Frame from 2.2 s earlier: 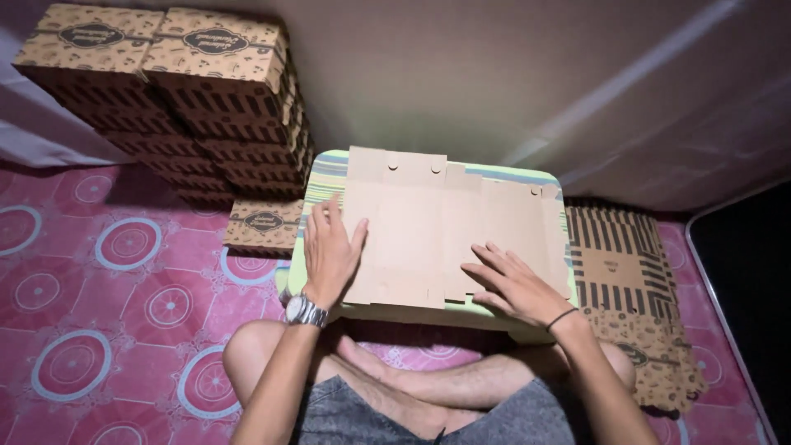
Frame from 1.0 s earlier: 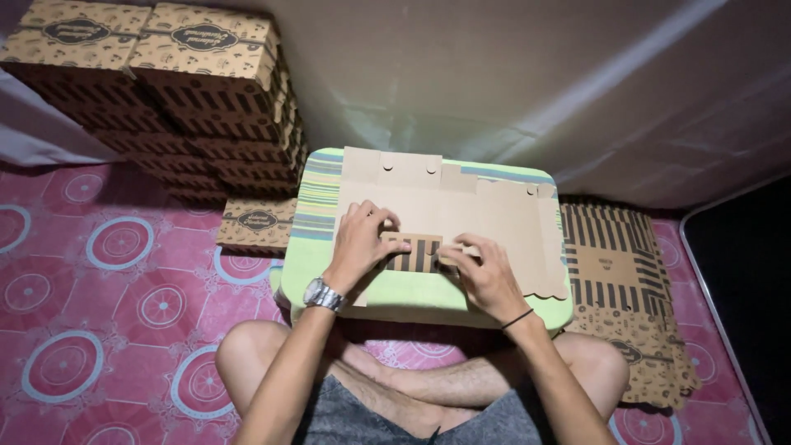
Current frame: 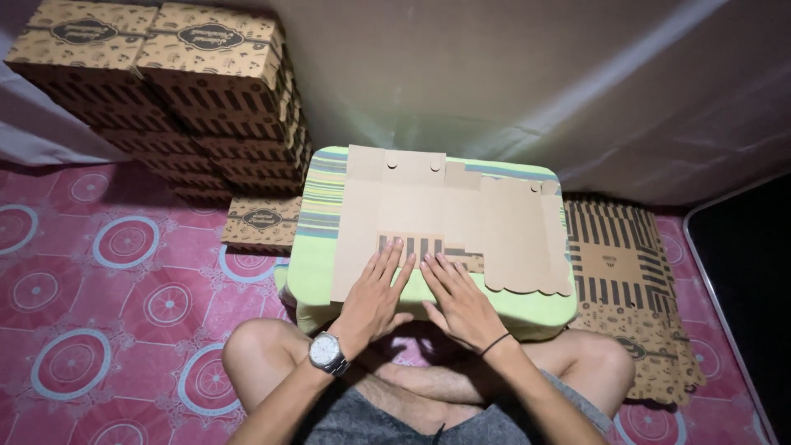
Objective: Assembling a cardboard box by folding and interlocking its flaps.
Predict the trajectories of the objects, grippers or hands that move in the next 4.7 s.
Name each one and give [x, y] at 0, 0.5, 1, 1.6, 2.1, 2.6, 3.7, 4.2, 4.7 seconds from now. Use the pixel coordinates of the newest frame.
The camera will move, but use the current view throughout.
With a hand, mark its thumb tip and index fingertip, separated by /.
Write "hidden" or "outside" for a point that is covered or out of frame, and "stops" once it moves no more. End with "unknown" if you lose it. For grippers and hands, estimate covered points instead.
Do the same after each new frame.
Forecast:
brown die-cut cardboard box blank: [450, 225] [450, 227] [452, 223] [455, 219] [455, 222] [468, 220] [452, 235] [438, 235] [428, 240]
left hand: [411, 318]/[414, 255] [347, 274]/[372, 250] [367, 260]/[372, 259] [403, 271]/[399, 267] [395, 260]/[392, 259] [429, 250]/[427, 252] [441, 266]/[452, 262] [453, 255]/[452, 256] [464, 269]/[464, 276]
right hand: [423, 303]/[421, 264] [423, 293]/[422, 264] [407, 293]/[411, 262] [409, 278]/[408, 258] [427, 273]/[419, 265] [454, 255]/[444, 256] [489, 262]/[479, 266] [504, 275]/[488, 269] [494, 287]/[493, 288]

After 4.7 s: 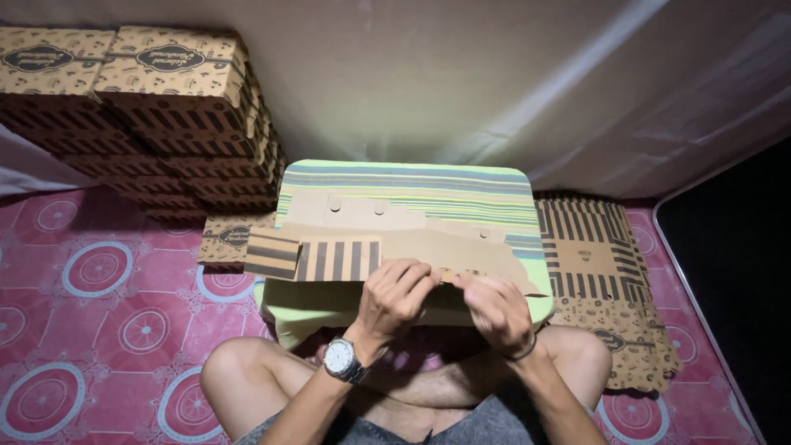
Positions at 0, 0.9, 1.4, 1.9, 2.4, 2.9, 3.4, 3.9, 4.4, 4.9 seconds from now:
brown die-cut cardboard box blank: [395, 246] [386, 252] [387, 251] [386, 255] [385, 254] [399, 251] [391, 255] [407, 259] [408, 264] [425, 258]
left hand: [432, 271]/[434, 278] [467, 288]/[465, 291] [487, 286]/[485, 294] [479, 301]/[481, 298] [479, 291]/[481, 302] [436, 282]/[442, 283] [454, 289]/[459, 289] [454, 289]/[462, 278] [461, 295]/[477, 285] [424, 289]/[429, 290]
right hand: [464, 287]/[462, 288] [498, 304]/[498, 295] [504, 286]/[490, 290] [511, 289]/[505, 298] [509, 294]/[505, 305] [498, 304]/[497, 290] [482, 296]/[483, 289] [484, 299]/[477, 287] [477, 308]/[477, 303] [477, 293]/[472, 286]

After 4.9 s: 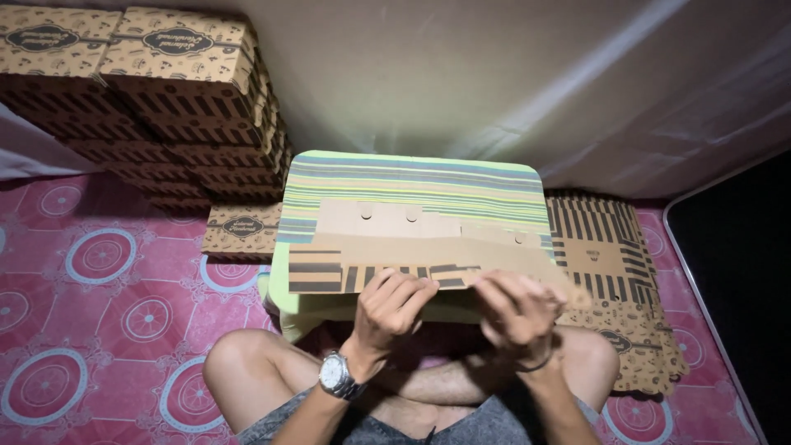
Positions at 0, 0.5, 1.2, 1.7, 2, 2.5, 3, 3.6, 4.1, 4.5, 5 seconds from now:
brown die-cut cardboard box blank: [430, 253] [431, 259] [446, 251] [450, 258] [456, 254] [465, 250] [465, 252] [468, 253] [472, 254] [434, 261] [438, 232]
left hand: [429, 285]/[435, 286] [437, 287]/[440, 297] [409, 274]/[410, 277] [435, 282]/[429, 289] [422, 275]/[428, 274] [392, 287]/[399, 281] [372, 294]/[384, 291] [359, 301]/[369, 300] [383, 303]/[379, 292] [337, 283]/[349, 282] [349, 243]/[344, 249]
right hand: [482, 290]/[477, 283] [467, 299]/[457, 294] [466, 285]/[457, 274] [455, 292]/[445, 289] [468, 284]/[456, 285] [445, 279]/[433, 276] [448, 281]/[433, 284] [442, 287]/[430, 290] [432, 288]/[424, 286] [460, 315]/[454, 312] [507, 312]/[499, 312]

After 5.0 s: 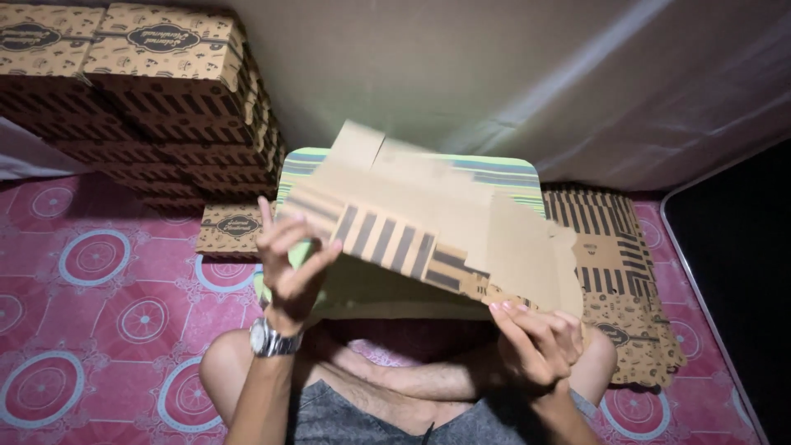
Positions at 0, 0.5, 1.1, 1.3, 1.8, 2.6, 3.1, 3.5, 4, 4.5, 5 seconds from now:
brown die-cut cardboard box blank: [433, 226] [420, 230] [427, 248] [447, 266] [441, 277] [429, 272] [428, 262] [434, 251] [430, 254] [426, 257] [430, 252]
left hand: [343, 238]/[337, 244] [419, 305]/[432, 276] [386, 298]/[392, 295] [394, 311]/[399, 308] [370, 266]/[359, 220] [358, 335]/[365, 324] [338, 305]/[344, 293] [330, 313]/[338, 300] [353, 300]/[362, 293] [363, 300]/[367, 287] [329, 307]/[323, 300]
right hand: [503, 305]/[494, 305] [420, 304]/[422, 289] [539, 298]/[547, 265] [508, 307]/[523, 265] [482, 328]/[469, 328] [426, 314]/[416, 302] [402, 344]/[401, 325] [388, 295]/[383, 291] [392, 295]/[379, 290] [390, 304]/[397, 312] [406, 287]/[397, 292]

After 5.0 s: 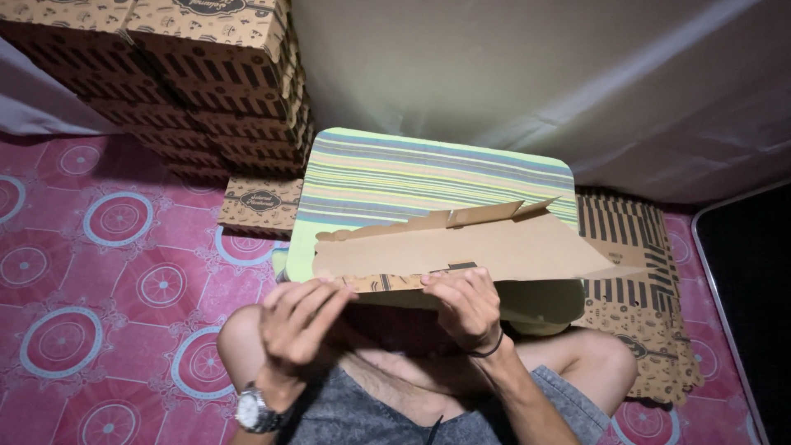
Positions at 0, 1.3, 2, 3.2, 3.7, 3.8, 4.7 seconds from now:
brown die-cut cardboard box blank: [462, 250] [465, 253] [461, 254] [433, 260] [430, 262] [432, 263] [407, 267]
left hand: [353, 295]/[349, 288] [351, 297]/[357, 292] [382, 293]/[384, 292] [417, 293]/[424, 283] [417, 288]/[425, 286] [437, 294]/[444, 287] [447, 292]/[444, 299]
right hand: [435, 283]/[425, 287] [430, 287]/[422, 288] [428, 288]/[419, 289] [459, 293]/[456, 291] [466, 302]/[455, 289] [466, 296]/[457, 292] [481, 300]/[473, 297]

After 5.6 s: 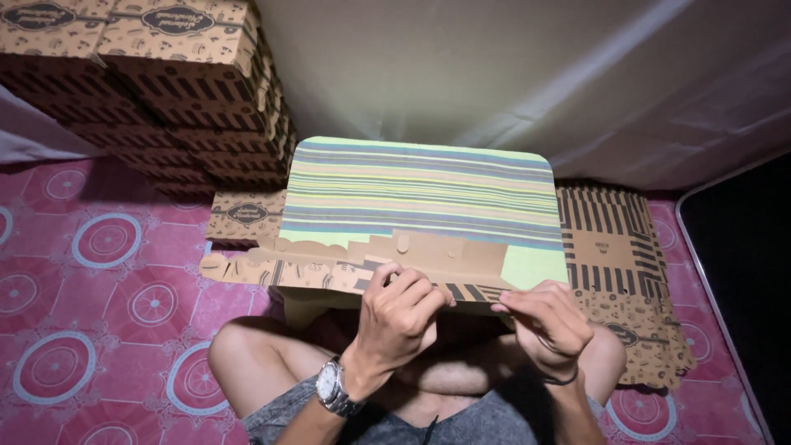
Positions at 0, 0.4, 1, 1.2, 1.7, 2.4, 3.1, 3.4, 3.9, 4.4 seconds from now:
brown die-cut cardboard box blank: [376, 271] [371, 268] [377, 270] [377, 270] [396, 277] [416, 264] [441, 232] stops
left hand: [437, 292]/[444, 301] [434, 292]/[440, 301] [439, 293]/[445, 299] [407, 293]/[431, 286] [400, 304]/[406, 304] [347, 231]/[354, 203] [385, 212]/[393, 188] [429, 299]/[422, 252] [440, 311]/[417, 262] [386, 275]/[393, 237]
right hand: [496, 303]/[501, 302] [502, 305]/[512, 296] [527, 308]/[534, 305] [527, 309]/[536, 304] [499, 352]/[504, 313] [470, 362]/[465, 338] [452, 347]/[433, 326] [423, 391]/[421, 364] [459, 320]/[466, 288] [521, 280]/[531, 244]

